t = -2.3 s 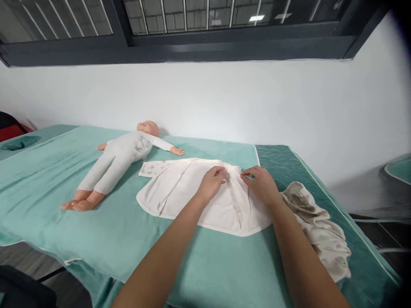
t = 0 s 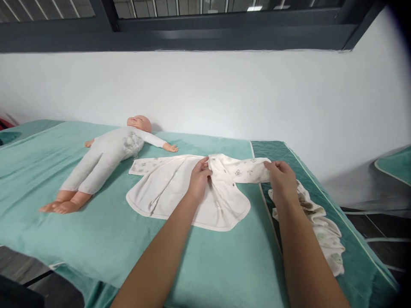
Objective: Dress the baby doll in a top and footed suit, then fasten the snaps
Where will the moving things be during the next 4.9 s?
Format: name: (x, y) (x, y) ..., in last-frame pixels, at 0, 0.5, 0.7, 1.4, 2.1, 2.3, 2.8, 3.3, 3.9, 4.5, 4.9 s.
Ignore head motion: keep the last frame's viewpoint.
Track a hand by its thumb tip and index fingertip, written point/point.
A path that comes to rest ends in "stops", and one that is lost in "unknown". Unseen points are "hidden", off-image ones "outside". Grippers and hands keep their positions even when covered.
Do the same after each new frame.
white patterned baby top: (189, 190) (189, 190) (189, 189) (189, 187) (189, 189) (189, 189) (193, 189) (197, 190) stops
left hand: (213, 173)/(211, 158) (217, 174)/(219, 164) (220, 176)/(222, 168) (224, 173)/(221, 164) (222, 172)/(223, 165) (215, 168)/(216, 163) (250, 213)/(249, 212) (253, 221)/(251, 219) (241, 209)/(243, 216) (229, 197)/(234, 204) (231, 197)/(236, 204)

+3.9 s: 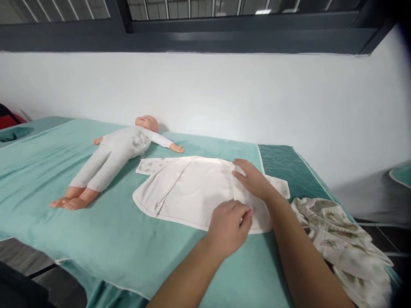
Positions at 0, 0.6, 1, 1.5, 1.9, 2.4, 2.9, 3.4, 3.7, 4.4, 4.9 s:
baby doll with white cloth body: (123, 145) (123, 145) (123, 145) (123, 145) (123, 145) (123, 145) (119, 149) (179, 164) (194, 174) (190, 187) (207, 191)
white patterned baby top: (204, 192) (203, 192) (204, 193) (204, 192) (202, 196) (202, 196) (202, 196) (202, 196) (202, 196) (202, 196) (189, 195)
left hand: (251, 214)/(252, 221) (238, 201)/(243, 209) (241, 201)/(246, 209) (241, 201)/(244, 210) (235, 211)/(241, 220) (83, 183)/(93, 179) (95, 149)/(110, 156) (156, 169)/(170, 164) (180, 185)/(186, 175) (173, 182)/(188, 178) (177, 175)/(175, 174)
right hand: (235, 171)/(233, 162) (221, 179)/(224, 163) (227, 173)/(226, 171) (221, 177)/(224, 164) (226, 175)/(227, 163) (173, 155)/(176, 145) (136, 128)/(154, 128) (195, 129)/(213, 122) (211, 141)/(222, 135) (171, 164)/(174, 154) (179, 164)/(185, 157)

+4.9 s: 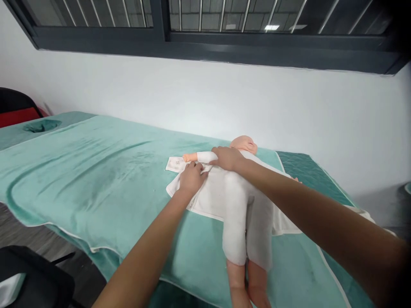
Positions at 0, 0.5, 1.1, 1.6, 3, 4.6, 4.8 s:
baby doll with white cloth body: (247, 187) (250, 190) (250, 190) (255, 187) (255, 187) (229, 184) (230, 185)
white patterned baby top: (213, 192) (213, 190) (212, 190) (213, 186) (242, 191) (263, 199) (253, 198)
left hand: (207, 172)/(205, 171) (191, 164)/(192, 163) (189, 162)/(190, 163) (194, 164)/(193, 162) (270, 186)/(270, 181) (268, 169)/(271, 164) (266, 169)/(269, 164)
right hand: (210, 162)/(214, 156) (211, 163)/(216, 159) (217, 165)/(221, 161) (251, 149)/(248, 148) (258, 184)/(251, 167) (269, 185)/(261, 176) (273, 180)/(280, 184)

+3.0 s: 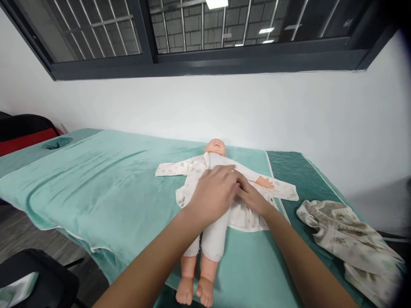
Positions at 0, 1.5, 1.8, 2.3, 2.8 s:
white patterned baby top: (222, 192) (239, 199) (237, 199) (241, 190) (226, 181)
left hand: (234, 186)/(235, 182) (248, 170)/(252, 166) (245, 171)/(249, 166) (241, 174)/(241, 173) (238, 154)/(236, 155)
right hand: (233, 185)/(231, 169) (244, 185)/(239, 178) (255, 181)/(263, 184) (287, 164)/(290, 173) (240, 187)/(235, 169)

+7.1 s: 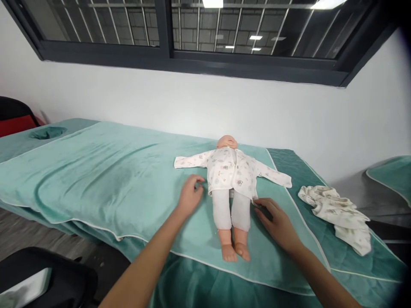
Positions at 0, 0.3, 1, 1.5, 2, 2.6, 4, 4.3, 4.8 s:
left hand: (199, 187)/(204, 181) (179, 168)/(179, 158) (178, 165)/(179, 162) (174, 167)/(178, 164) (182, 170)/(186, 165) (208, 196)/(209, 196) (209, 156)/(213, 155) (214, 159)/(214, 156) (204, 154)/(206, 153)
right hand: (256, 210)/(253, 203) (273, 188)/(277, 182) (285, 175)/(285, 171) (292, 176)/(292, 170) (257, 201)/(259, 191) (260, 199)/(256, 192) (255, 156)/(262, 166) (235, 145)/(240, 150) (236, 153)/(236, 146)

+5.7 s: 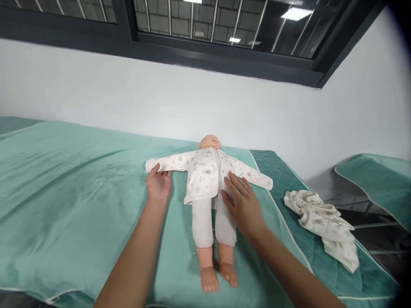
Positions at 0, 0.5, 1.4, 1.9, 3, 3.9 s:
white patterned baby top: (210, 175) (209, 175) (211, 175) (215, 175) (218, 176) (218, 179)
left hand: (161, 165)/(159, 162) (162, 166)/(160, 164) (158, 168)/(148, 165) (185, 203)/(185, 182) (210, 202)/(210, 185) (173, 204)/(171, 207)
right hand: (225, 192)/(223, 180) (219, 188)/(214, 184) (225, 162)/(222, 154) (241, 207)/(241, 191) (242, 206)/(238, 194) (304, 214)/(301, 204)

